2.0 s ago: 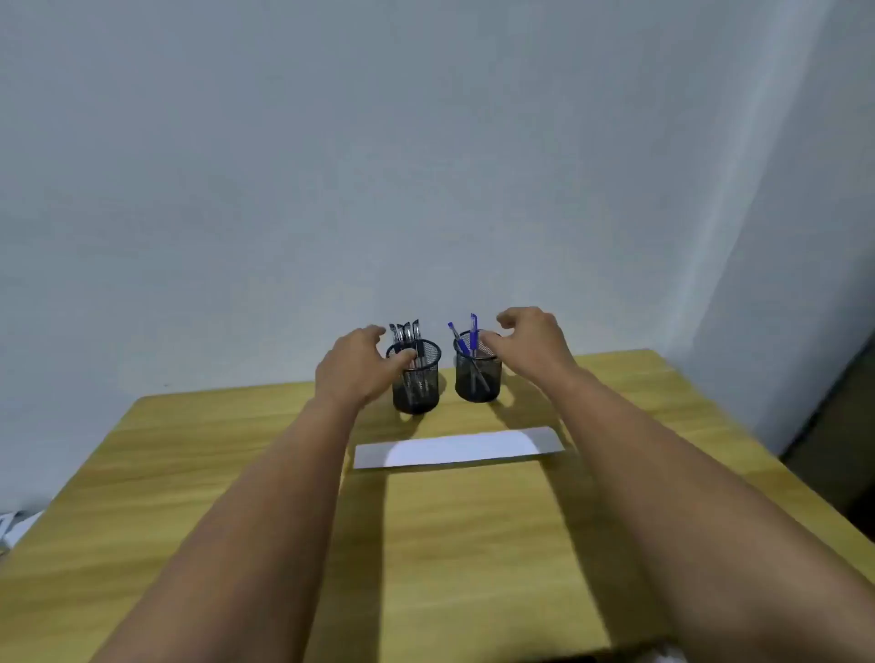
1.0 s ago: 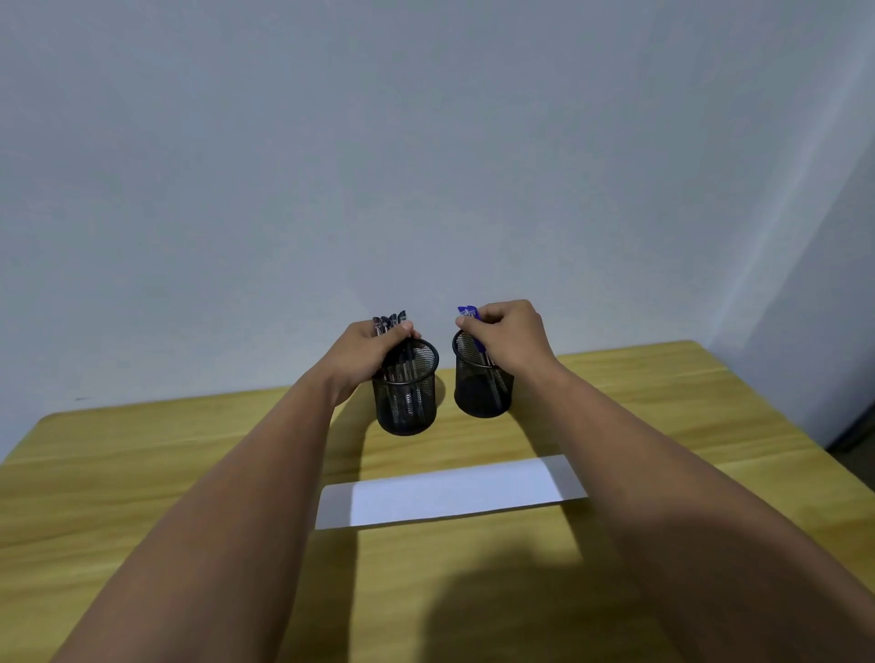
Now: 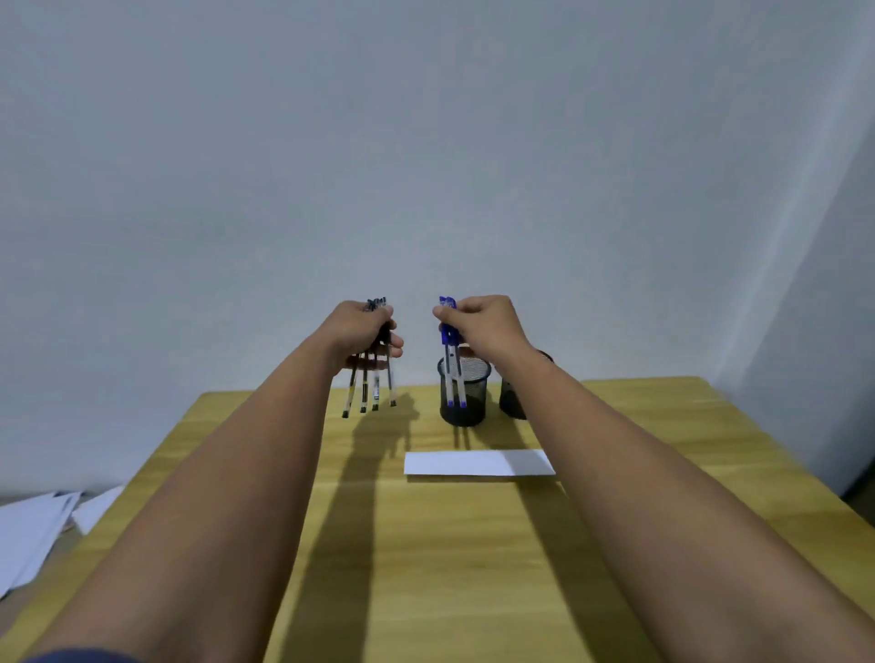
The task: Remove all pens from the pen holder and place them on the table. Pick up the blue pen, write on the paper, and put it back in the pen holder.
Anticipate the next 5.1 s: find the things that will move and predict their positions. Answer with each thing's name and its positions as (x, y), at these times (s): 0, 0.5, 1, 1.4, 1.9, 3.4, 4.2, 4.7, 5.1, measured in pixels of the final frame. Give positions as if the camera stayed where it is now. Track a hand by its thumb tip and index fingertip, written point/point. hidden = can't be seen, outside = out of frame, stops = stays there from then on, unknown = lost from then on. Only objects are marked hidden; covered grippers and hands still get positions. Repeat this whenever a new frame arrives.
blue pen: (457, 354) (373, 453) (354, 476) (360, 478) (388, 418) (537, 345) (496, 492) (514, 495) (529, 491)
blue pen: (447, 354) (357, 456) (338, 463) stops
bunch of black pens: (369, 358) (303, 453) (304, 475) (300, 489) stops
black pen with white label: (377, 360) (349, 421) (327, 471) stops
blue pen cap: hidden hidden hidden hidden hidden (360, 445) (367, 465) (372, 478) (372, 478)
white paper strip: (489, 463) (489, 463) (489, 463) (489, 463) (489, 463) (489, 463) (489, 463) (520, 498) (523, 500)
left hand: (388, 308)/(394, 330) (331, 411)/(323, 434) (320, 435)/(308, 431) (315, 433)/(304, 431) (349, 422)/(354, 416) (361, 447)/(353, 470) (407, 479)/(410, 458) (428, 510)/(429, 480) (429, 517)/(428, 477)
right hand: (437, 311)/(445, 327) (352, 413)/(369, 431) (351, 445)/(364, 436) (352, 457)/(359, 438) (381, 421)/(385, 426) (523, 356)/(511, 361) (491, 488)/(483, 473) (501, 501)/(499, 472) (509, 493)/(515, 468)

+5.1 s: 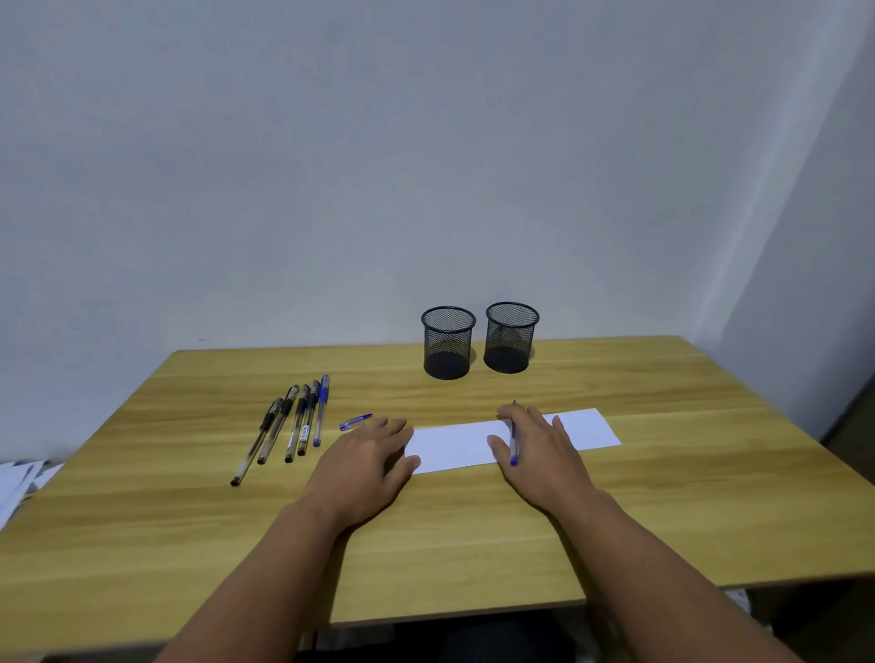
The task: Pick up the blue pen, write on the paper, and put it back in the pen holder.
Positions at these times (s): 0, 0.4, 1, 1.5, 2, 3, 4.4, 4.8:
blue pen: (514, 433) (489, 395) (463, 403) (448, 405) stops
right hand: (495, 435)/(501, 412) (469, 373)/(458, 385) (432, 386)/(426, 412) (415, 402)/(434, 427) (409, 407)/(423, 430) (413, 409)/(430, 431) (423, 405)/(437, 429) (421, 409)/(436, 432)

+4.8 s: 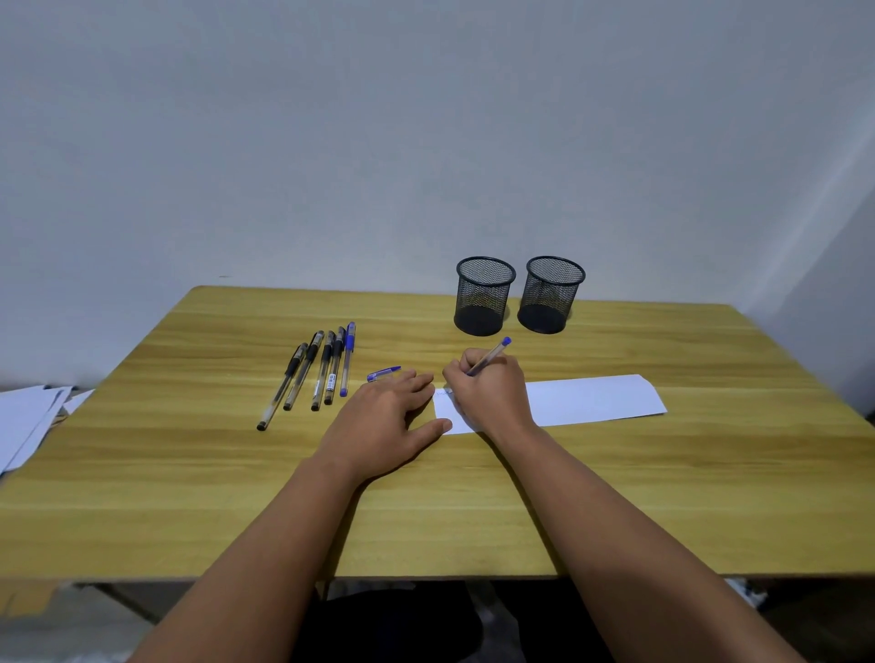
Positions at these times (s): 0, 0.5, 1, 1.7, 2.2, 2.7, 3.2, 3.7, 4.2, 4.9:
blue pen: (479, 365) (481, 363) (503, 348) (509, 332) (515, 308) (518, 312) (515, 326) (546, 303) (599, 203) (548, 280)
blue pen cap: (383, 372) (383, 372) (383, 372) (389, 365) (421, 310) (448, 311) (469, 311) hidden hidden hidden
left hand: (447, 419)/(436, 377) (447, 419)/(437, 376) (449, 421)/(436, 373) (383, 364)/(380, 369) (413, 314)/(421, 312) (448, 314)/(458, 310) (466, 300)/(468, 314) (532, 229)/(532, 229) (566, 280)/(540, 236) (574, 297)/(531, 271)
right hand: (454, 366)/(469, 391) (460, 364)/(477, 388) (469, 347)/(471, 366) (491, 320)/(492, 331) (510, 304)/(506, 308) (515, 306)/(512, 311) (516, 329)/(511, 328) (547, 298)/(543, 300) (593, 212)/(599, 200) (582, 249)/(573, 239)

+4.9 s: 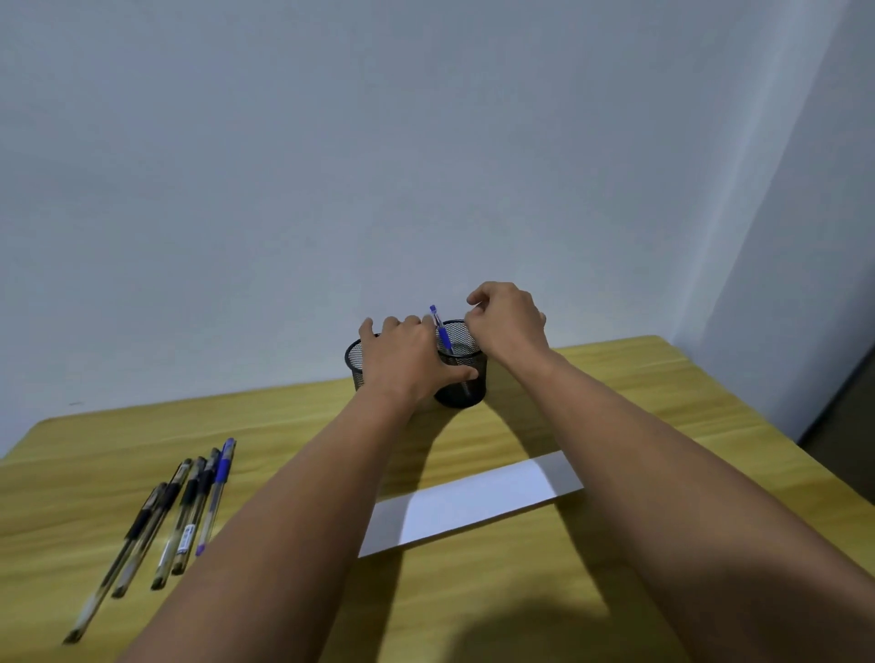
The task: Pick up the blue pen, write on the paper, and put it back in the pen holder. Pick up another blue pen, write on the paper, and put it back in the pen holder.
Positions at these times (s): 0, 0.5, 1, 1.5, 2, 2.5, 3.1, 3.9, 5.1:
blue pen: (216, 496) (216, 496) (216, 496) (231, 458) (335, 379) (401, 386) (412, 490) (432, 482) (406, 473)
blue pen cap: hidden hidden hidden hidden hidden (354, 476) (277, 504) (269, 510) (269, 510)
white paper strip: (479, 499) (479, 499) (479, 499) (479, 499) (479, 499) (479, 499) (460, 513) (471, 514) (471, 514)
left hand: (477, 370)/(430, 344) (270, 379)/(262, 360) (195, 476)/(195, 467) (193, 467)/(194, 426) (304, 424)/(293, 449) (367, 467)/(359, 504) (267, 516)/(265, 487) (339, 567)/(330, 520) (338, 558)/(333, 510)
right hand: (479, 313)/(470, 302) (343, 347)/(330, 347) (210, 489)/(239, 487) (233, 464)/(255, 468) (332, 359)/(324, 384) (411, 361)/(401, 377) (394, 505)/(397, 476) (400, 477)/(411, 475) (361, 476)/(381, 506)

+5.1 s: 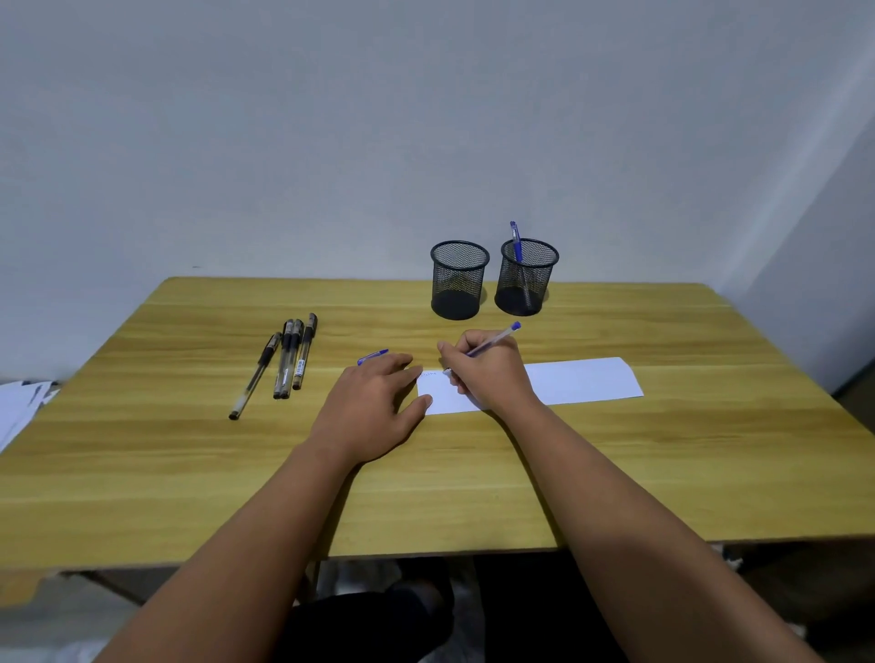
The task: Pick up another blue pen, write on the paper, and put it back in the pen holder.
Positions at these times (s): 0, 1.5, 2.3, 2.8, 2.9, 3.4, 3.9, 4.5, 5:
blue pen: (481, 347) (482, 345) (485, 343) (487, 342) (486, 342) (514, 329) (514, 300) (489, 324) (468, 332)
blue pen cap: (372, 357) (372, 357) (372, 357) (372, 357) (372, 357) (372, 357) (367, 357) (361, 358) (405, 331)
left hand: (426, 397)/(418, 369) (426, 398)/(418, 372) (425, 398)/(417, 372) (426, 398)/(418, 372) (425, 398)/(418, 371) (428, 399)/(419, 371) (360, 355)/(352, 352) (347, 363)/(350, 371) (391, 331)/(399, 329)
right hand: (443, 346)/(457, 371) (451, 346)/(467, 373) (463, 349)/(480, 371) (467, 346)/(481, 369) (467, 346)/(481, 368) (481, 334)/(482, 347) (498, 288)/(491, 293) (485, 321)/(482, 323) (475, 334)/(471, 330)

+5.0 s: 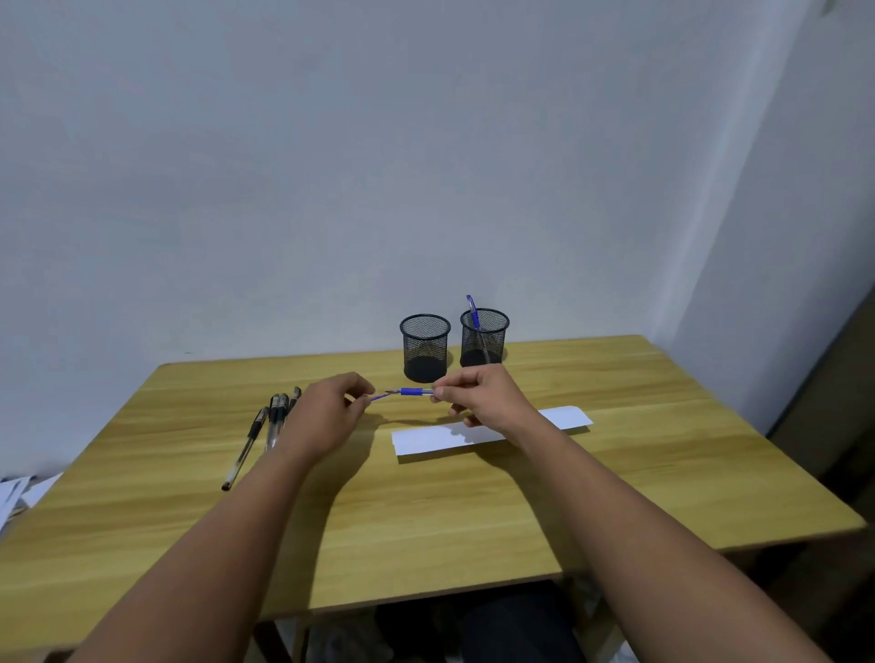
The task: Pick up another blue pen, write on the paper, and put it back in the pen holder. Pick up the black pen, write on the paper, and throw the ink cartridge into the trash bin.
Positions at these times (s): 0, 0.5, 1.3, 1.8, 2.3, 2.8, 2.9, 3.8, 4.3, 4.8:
blue pen: (435, 392) (446, 382) (519, 278) (500, 300) (486, 331) stops
black pen with white label: (294, 399) (294, 399) (294, 399) (294, 399) (294, 399) (294, 399) (294, 399) (344, 365) (443, 307) (548, 284)
blue pen cap: (379, 396) (406, 376) hidden hidden hidden hidden hidden hidden hidden hidden
black pen cap: hidden hidden hidden hidden hidden hidden hidden (308, 375) (420, 342) (374, 378)
left hand: (367, 397)/(373, 395) (399, 374)/(407, 370) (482, 323)/(468, 298) (507, 337)/(468, 332) (498, 321)/(461, 311) (297, 377)/(291, 363) (281, 396)/(277, 388) (308, 392)/(303, 361) (419, 341)/(413, 346) (378, 384)/(373, 403)
right hand: (439, 394)/(435, 391) (458, 386)/(453, 382) (515, 286)/(521, 283) (500, 305)/(501, 302) (508, 290)/(504, 294) (359, 351)/(359, 359) (332, 380)/(334, 387) (355, 365)/(359, 370) (435, 294)/(427, 313) (544, 278)/(534, 292)

